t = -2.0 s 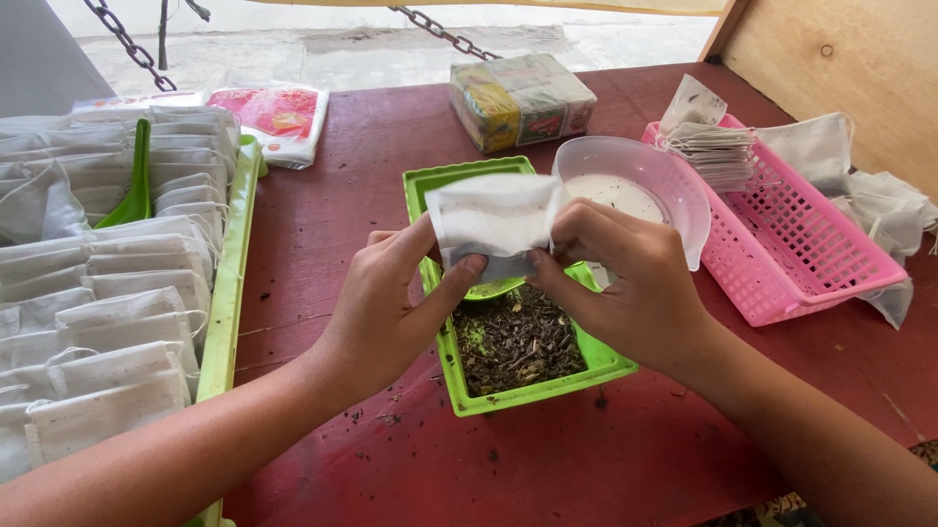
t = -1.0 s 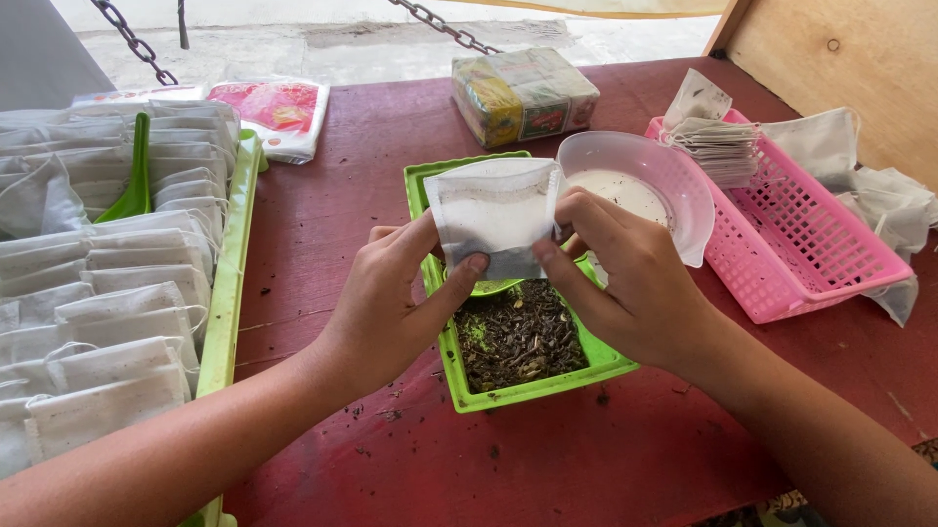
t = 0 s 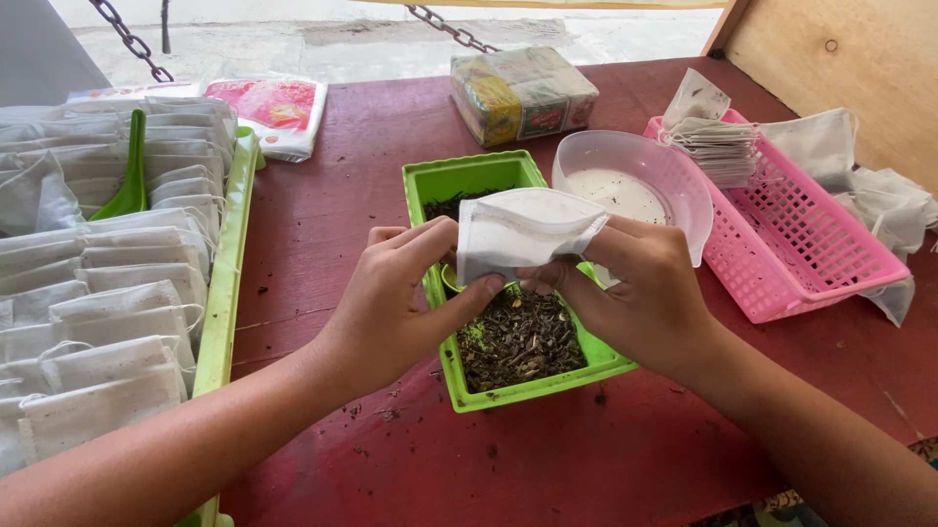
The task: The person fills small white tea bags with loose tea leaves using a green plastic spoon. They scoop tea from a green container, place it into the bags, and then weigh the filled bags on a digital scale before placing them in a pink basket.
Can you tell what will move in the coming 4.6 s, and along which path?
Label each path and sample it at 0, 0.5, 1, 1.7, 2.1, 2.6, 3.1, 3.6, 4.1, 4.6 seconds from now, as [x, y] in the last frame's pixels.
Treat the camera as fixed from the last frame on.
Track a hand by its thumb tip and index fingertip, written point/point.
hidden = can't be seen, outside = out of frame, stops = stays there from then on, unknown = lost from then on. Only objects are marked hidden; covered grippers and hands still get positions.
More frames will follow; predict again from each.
filled white tea bag: [523, 234] [526, 215] [643, 126] [602, 171] [602, 169] [610, 179] [611, 184] [606, 194] stops
left hand: [496, 283]/[471, 272] [512, 274]/[501, 277] [649, 175]/[623, 164] [603, 189]/[589, 175] [612, 189]/[591, 179] [617, 173]/[594, 174] [617, 181]/[597, 160] [618, 177]/[612, 131] [631, 107]/[603, 127] [597, 110]/[585, 144]
right hand: [535, 263]/[535, 236] [553, 240]/[572, 252] [640, 150]/[681, 157] [622, 192]/[633, 182] [614, 182]/[623, 186] [639, 170]/[647, 172] [640, 196]/[644, 181] [654, 148]/[661, 152] [696, 144]/[693, 138] [688, 146]/[684, 142]

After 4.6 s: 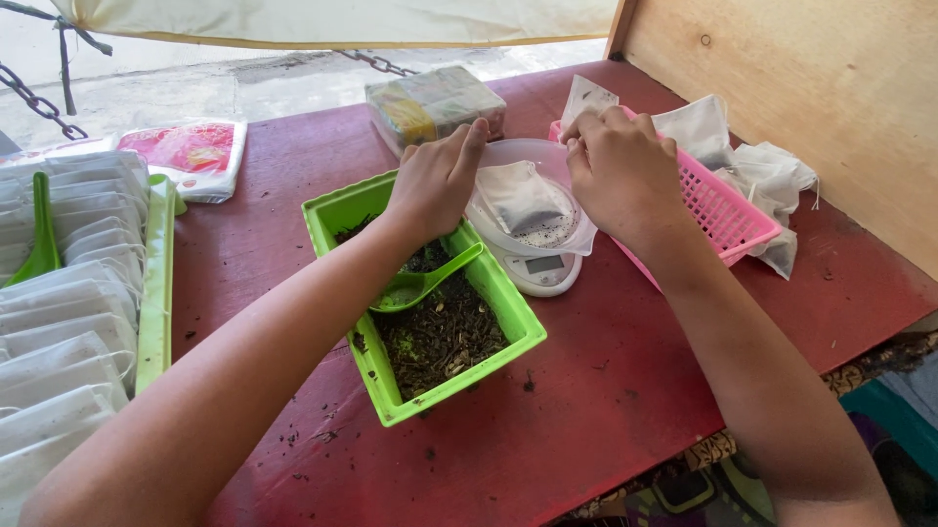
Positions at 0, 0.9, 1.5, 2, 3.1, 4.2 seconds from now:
right hand: [574, 147]/[572, 143] [532, 183]/[551, 147] [538, 172]/[549, 142] [534, 165]/[549, 143] [525, 165]/[548, 143] [522, 170]/[546, 145]

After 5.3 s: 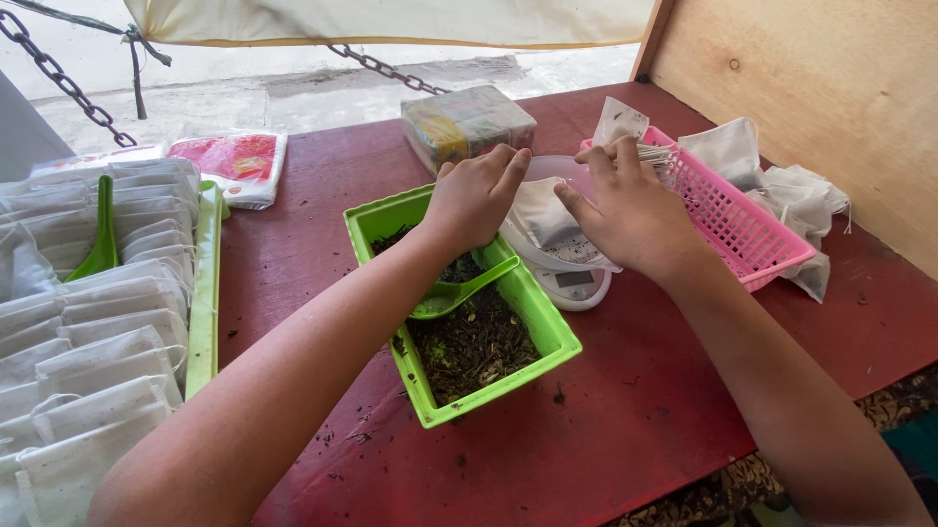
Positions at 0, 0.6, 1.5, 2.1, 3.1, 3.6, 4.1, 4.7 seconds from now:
filled white tea bag: [544, 211] [544, 211] [544, 211] [544, 211] [544, 211] [544, 211] [546, 208] [566, 162]
left hand: [528, 149]/[521, 163] [528, 149]/[522, 162] [527, 149]/[522, 164] [525, 151]/[521, 165] [536, 149]/[529, 164] [537, 156]/[526, 192] [534, 140]/[532, 183] [560, 155]/[537, 160]
right hand: [557, 186]/[581, 163] [556, 185]/[582, 164] [592, 182]/[591, 176] [596, 180]/[590, 174] [568, 190]/[580, 183] [558, 189]/[570, 204] [565, 207]/[566, 199] [587, 153]/[581, 146]

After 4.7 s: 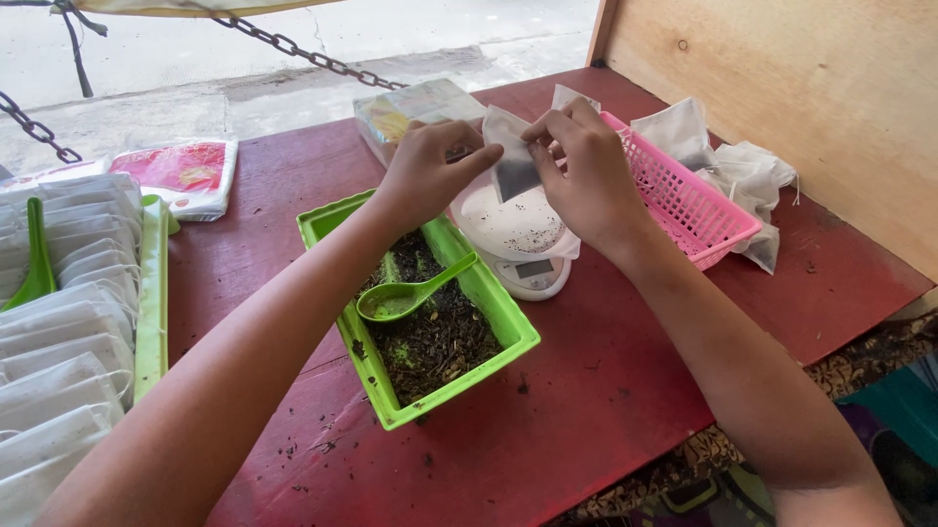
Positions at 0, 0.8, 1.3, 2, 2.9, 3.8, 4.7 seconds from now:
filled white tea bag: [510, 154] [637, 90] [758, 123] [757, 139] hidden hidden [741, 153]
white drawstring tea bag: [573, 111] [573, 111] [573, 111] [573, 111] [595, 116] [482, 139] [405, 254]
left hand: [506, 148]/[486, 153] [630, 93]/[633, 80] [719, 110]/[720, 112] [736, 128]/[744, 100] [579, 120]/[585, 132] [484, 130]/[487, 126] [395, 254]/[393, 230]
right hand: [533, 143]/[527, 137] [627, 88]/[649, 71] [761, 117]/[782, 85] [760, 151]/[786, 112] [696, 138]/[688, 144] [685, 143]/[679, 149] [430, 263]/[408, 250]

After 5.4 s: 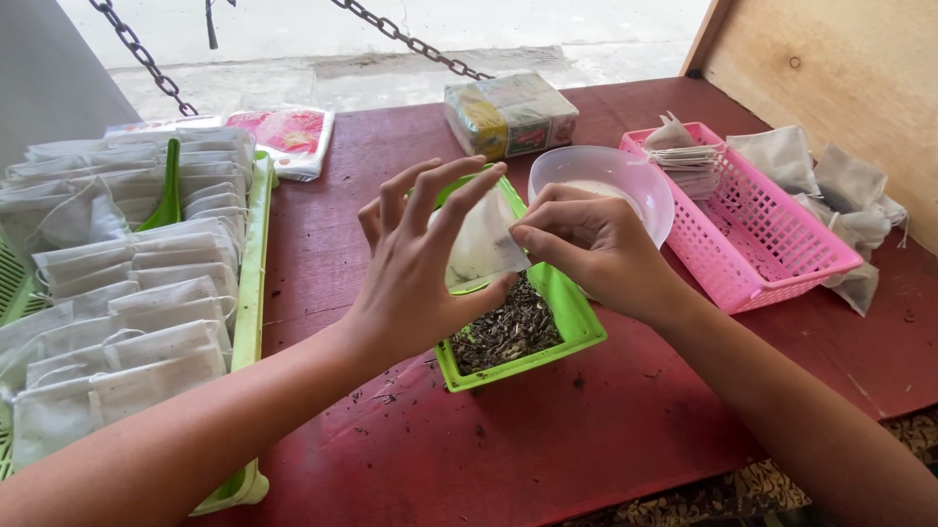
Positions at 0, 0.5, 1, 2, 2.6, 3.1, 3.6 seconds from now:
white drawstring tea bag: [484, 239] [479, 246] [461, 229] [495, 153] [570, 115] [529, 147] [484, 118]
green plastic spoon: [488, 273] [488, 273] [488, 273] [529, 240] [545, 214] [560, 192] [538, 192]
left hand: [515, 274]/[500, 173] [491, 278]/[495, 200] [473, 251]/[468, 197] [537, 177]/[529, 122] [606, 121]/[622, 93] [564, 151]/[574, 115] [512, 109]/[522, 92]
right hand: [517, 233]/[511, 247] [509, 241]/[499, 241] [527, 220]/[526, 206] [562, 208]/[566, 192] [607, 177]/[622, 170] [584, 192]/[609, 199] [581, 203]/[581, 196]

